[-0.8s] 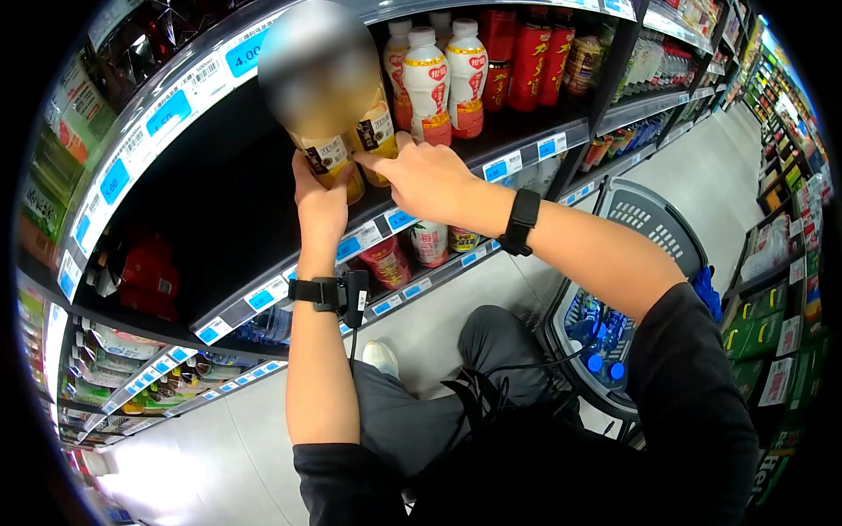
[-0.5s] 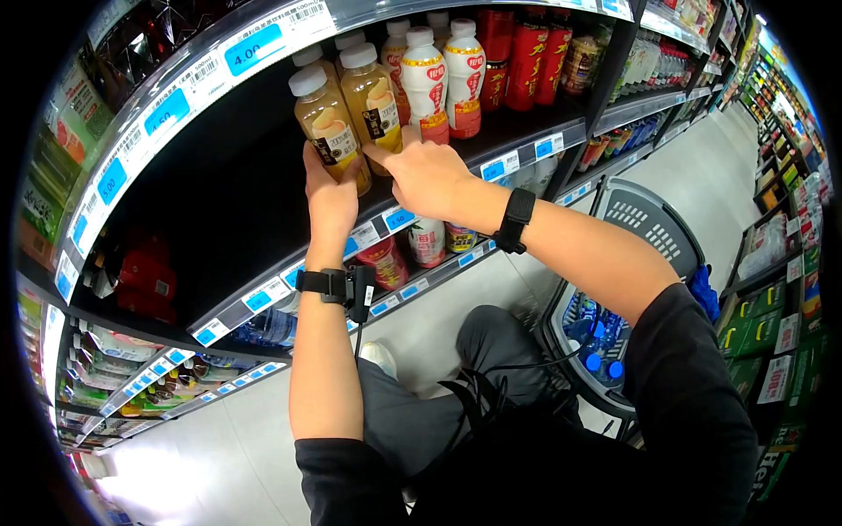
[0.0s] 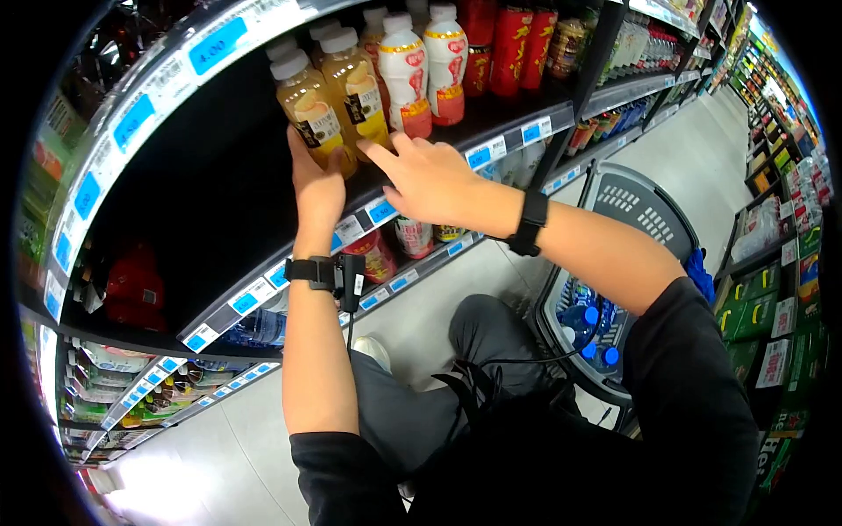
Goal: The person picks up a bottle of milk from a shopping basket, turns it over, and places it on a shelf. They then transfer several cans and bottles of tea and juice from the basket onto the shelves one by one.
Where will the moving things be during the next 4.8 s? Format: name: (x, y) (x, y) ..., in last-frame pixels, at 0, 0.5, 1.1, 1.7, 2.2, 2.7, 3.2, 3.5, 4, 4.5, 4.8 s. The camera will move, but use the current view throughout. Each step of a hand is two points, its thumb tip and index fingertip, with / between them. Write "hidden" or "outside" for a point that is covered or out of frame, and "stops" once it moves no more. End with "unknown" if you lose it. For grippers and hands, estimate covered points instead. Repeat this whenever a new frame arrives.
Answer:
pale lemon drink bottle with white cap: hidden (600, 255) hidden hidden (649, 194) (489, 176) (252, 198) (236, 145) (267, 124) (268, 120) (261, 116)
left hand: (338, 141)/(297, 117) (309, 139)/(281, 120) (266, 260)/(254, 236) (283, 256)/(267, 235) (400, 214)/(385, 187) (502, 235)/(458, 181) (275, 169)/(258, 173) (268, 135)/(249, 140) (290, 120)/(272, 118) (292, 118)/(263, 115) (276, 121)/(256, 123)
right hand: (393, 183)/(368, 141) (608, 218)/(609, 211) (573, 253)/(575, 248) (583, 246)/(589, 241) (661, 180)/(675, 159) (483, 162)/(479, 104) (528, 191)/(521, 148) (610, 203)/(606, 185) (641, 239)/(638, 231) (629, 259)/(626, 254) (619, 267)/(617, 263)

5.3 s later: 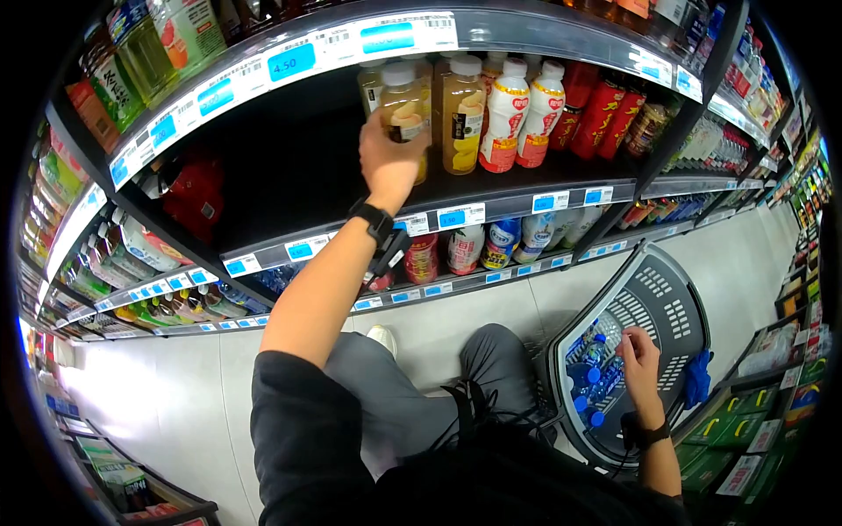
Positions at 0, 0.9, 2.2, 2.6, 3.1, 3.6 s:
left hand: (426, 127)/(392, 107) (421, 139)/(393, 114) (424, 152)/(394, 128) (549, 293)/(553, 276) (526, 279)/(528, 267) (534, 342)/(544, 319)
right hand: (624, 336)/(623, 331) (484, 135)/(485, 90) (539, 226)/(540, 178) (590, 388)/(598, 370) (558, 428)/(579, 389) (561, 433)/(568, 399)

